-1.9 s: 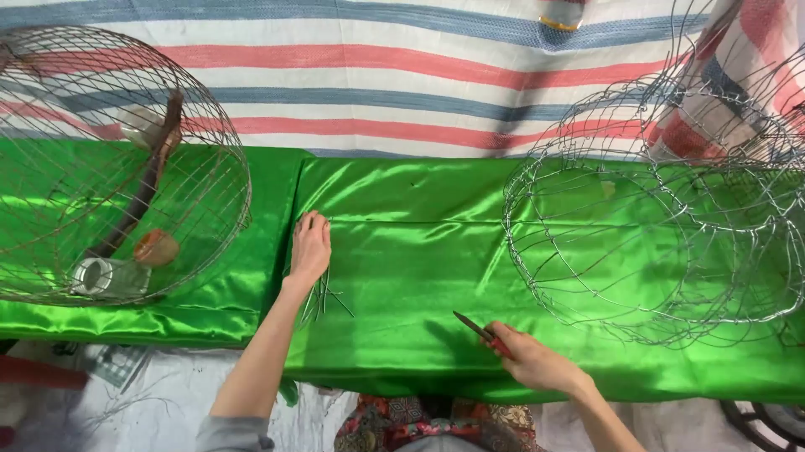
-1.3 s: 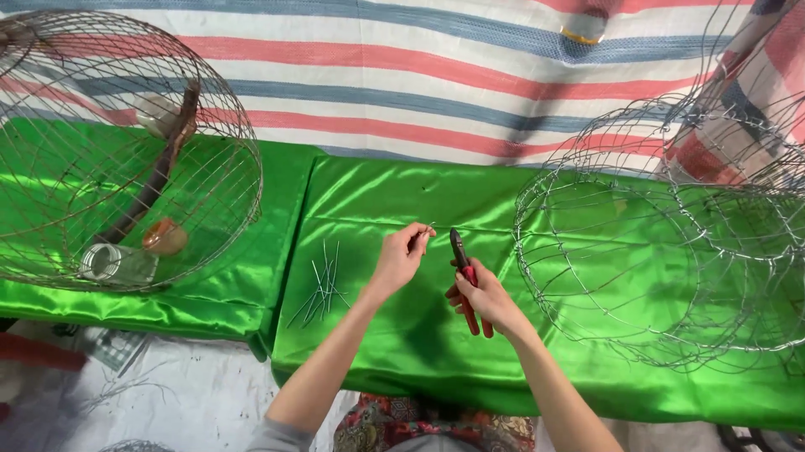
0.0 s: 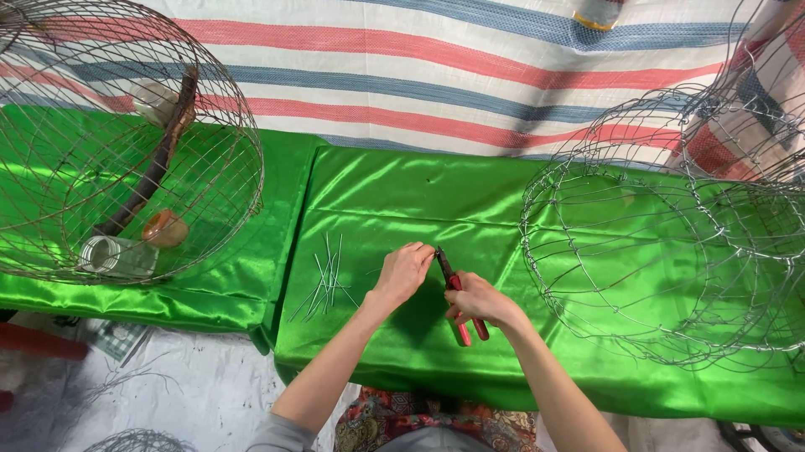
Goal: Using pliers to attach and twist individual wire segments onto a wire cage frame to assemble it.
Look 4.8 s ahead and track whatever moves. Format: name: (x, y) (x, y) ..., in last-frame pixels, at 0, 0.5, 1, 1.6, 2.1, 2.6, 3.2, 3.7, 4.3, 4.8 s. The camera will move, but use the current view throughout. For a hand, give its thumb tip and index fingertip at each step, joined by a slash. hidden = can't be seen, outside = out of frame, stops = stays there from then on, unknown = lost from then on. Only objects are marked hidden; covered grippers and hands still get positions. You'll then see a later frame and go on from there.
right hand: (445, 297)/(447, 297) (449, 298)/(450, 299) (452, 297)/(450, 295) (456, 298)/(453, 302) (448, 297)/(448, 295) (465, 305)/(463, 301) (458, 307)/(455, 296) (458, 306)/(460, 293) (454, 306)/(455, 283) (453, 300)/(451, 290)

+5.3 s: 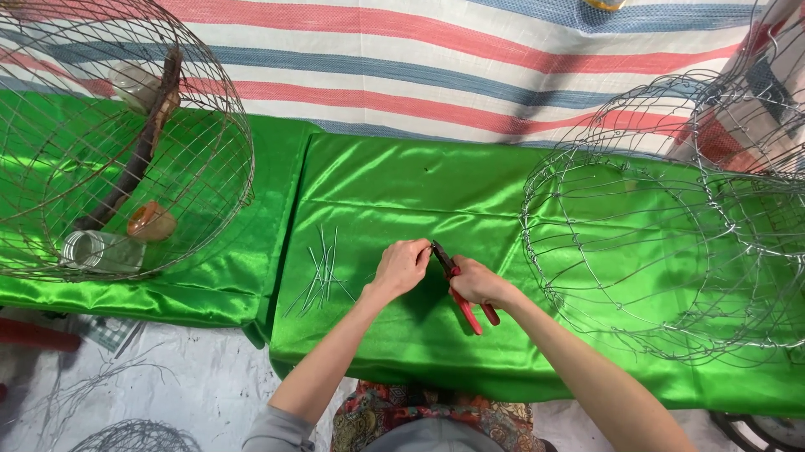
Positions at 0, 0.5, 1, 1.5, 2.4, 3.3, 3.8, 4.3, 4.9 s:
red-handled pliers: (457, 275) (455, 274) (468, 283) (474, 297) (453, 296) (455, 298) (488, 265) (493, 264) (464, 320)
left hand: (427, 253)/(428, 258) (429, 254)/(427, 262) (423, 252)/(432, 256) (436, 262)/(447, 266) (428, 250)/(439, 237) (434, 250)/(443, 241) (445, 263)/(448, 237) (420, 254)/(417, 224) (434, 234)/(449, 234)
right hand: (456, 287)/(451, 284) (458, 285)/(452, 284) (463, 297)/(456, 274) (465, 308)/(462, 297) (442, 303)/(429, 292) (442, 301)/(438, 296) (467, 268)/(473, 254) (469, 267)/(482, 250) (458, 329)/(446, 321)

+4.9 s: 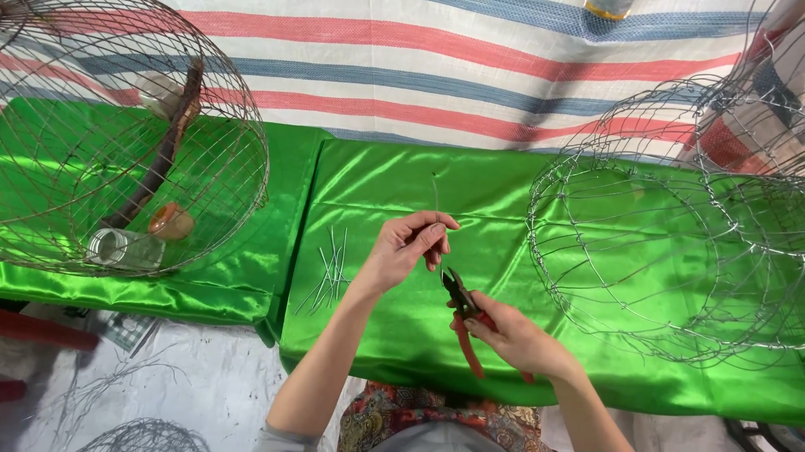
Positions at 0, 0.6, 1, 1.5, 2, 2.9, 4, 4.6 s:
red-handled pliers: (472, 315) (473, 313) (474, 305) (471, 313) (474, 308) (476, 300) (480, 290) (477, 293)
short wire segment: (438, 229) (440, 234) (427, 228) (447, 239) (453, 248) (436, 222) (460, 228) (462, 226)
left hand: (442, 229)/(457, 229) (444, 234)/(458, 236) (432, 223)/(446, 222) (452, 239)/(465, 244) (453, 250)/(469, 259) (440, 220)/(454, 223) (462, 227)/(475, 228) (465, 225)/(474, 223)
right hand: (465, 323)/(454, 316) (468, 323)/(462, 313) (465, 315)/(461, 313) (464, 322)/(472, 327) (470, 319)/(472, 316) (474, 316)/(472, 306) (493, 300)/(480, 285) (495, 302)/(486, 297)

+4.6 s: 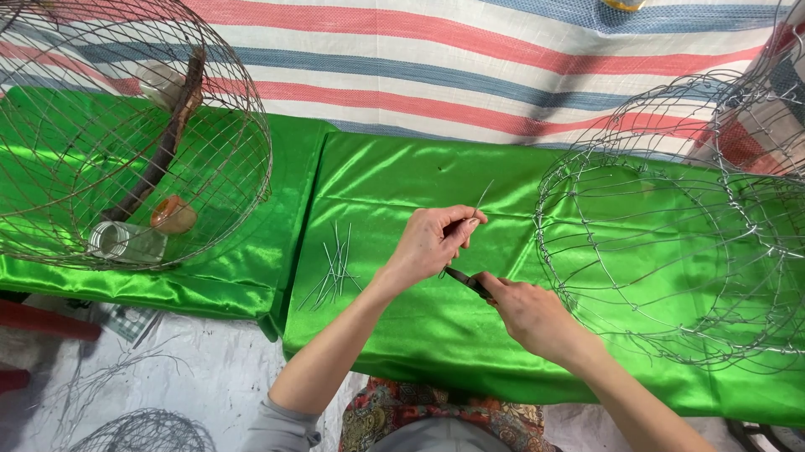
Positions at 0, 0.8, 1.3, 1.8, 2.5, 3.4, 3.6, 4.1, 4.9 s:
red-handled pliers: (483, 291) (482, 288) (482, 291) (473, 293) (471, 289) (475, 295) (475, 298) (466, 312) (454, 309)
short wire segment: (469, 223) (473, 227) (470, 227) (448, 211) (442, 211) (456, 224) (458, 223) (464, 233) (450, 216)
left hand: (473, 223)/(482, 220) (480, 226)/(489, 227) (475, 224)/(484, 226) (452, 205)/(468, 199) (446, 200)/(461, 194) (462, 215)/(481, 217) (464, 216)/(481, 217) (471, 228)/(489, 229) (453, 215)/(472, 207)
right hand: (502, 301)/(492, 296) (523, 299)/(494, 290) (504, 304)/(490, 294) (473, 304)/(474, 306) (468, 300)/(472, 298) (475, 306)/(480, 294) (473, 309)/(477, 305) (449, 317)/(461, 329) (441, 311)/(444, 325)

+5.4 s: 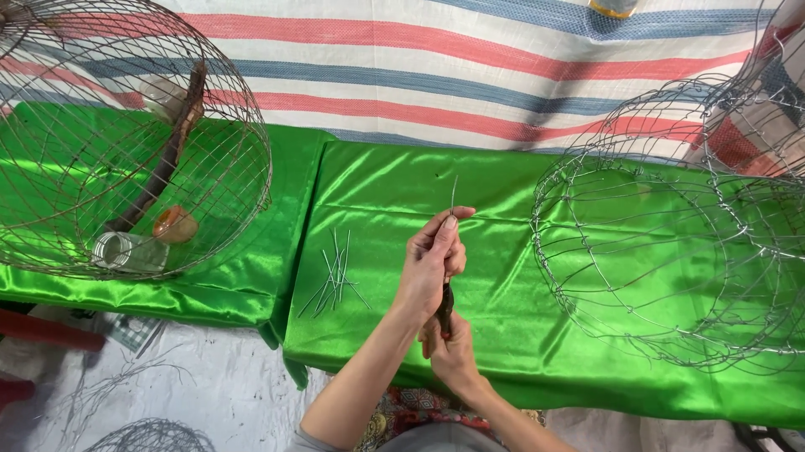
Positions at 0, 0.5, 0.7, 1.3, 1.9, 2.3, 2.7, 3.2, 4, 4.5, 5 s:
red-handled pliers: (444, 316) (486, 292) (491, 304) (436, 286) (442, 291) stops
short wire segment: (450, 223) (429, 224) (435, 230) (387, 241) (452, 281) (517, 291) (505, 294) (439, 245) (459, 275) (468, 264) (477, 262)
left hand: (454, 222)/(474, 214) (429, 219)/(444, 207) (435, 224)/(447, 211) (367, 239)/(376, 229) (431, 275)/(441, 269) (540, 304)/(551, 299) (529, 288)/(538, 284) (457, 262)/(470, 255) (473, 277)/(472, 289) (464, 272)/(466, 264) (461, 278)/(476, 260)
right hand: (429, 317)/(428, 337) (468, 299)/(467, 298) (475, 309)/(473, 305) (412, 300)/(419, 271) (479, 287)/(464, 282) (521, 298)/(519, 305) (509, 302)/(495, 291) (477, 279)/(455, 285) (492, 272)/(479, 272) (497, 269)/(477, 260) (508, 258)/(486, 260)

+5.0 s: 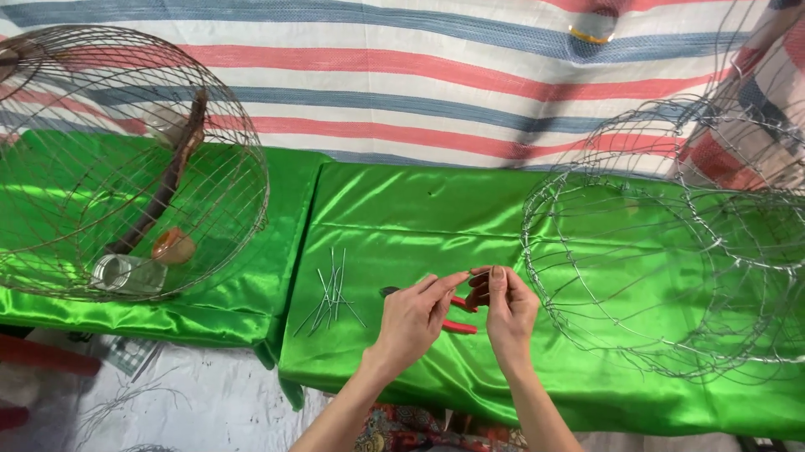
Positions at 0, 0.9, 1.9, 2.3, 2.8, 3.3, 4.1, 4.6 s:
short wire segment: (465, 276) (450, 295) (461, 297) (457, 291) (524, 168) (531, 171) hidden hidden
unfinished silver wire cage frame: (673, 235) (673, 235) (673, 235) (673, 235) (673, 235) (690, 234) (708, 209) (595, 162)
left hand: (450, 292)/(464, 274) (443, 310)/(454, 293) (452, 311)/(462, 299) (464, 307)/(469, 292) (533, 175)/(538, 174) (551, 171)/(559, 173) (577, 146)/(581, 159) (456, 139)/(467, 157)
right hand: (495, 272)/(475, 274) (478, 284)/(463, 303) (476, 288)/(466, 304) (694, 348)/(678, 324) outside outside outside (763, 38)/(723, 86)

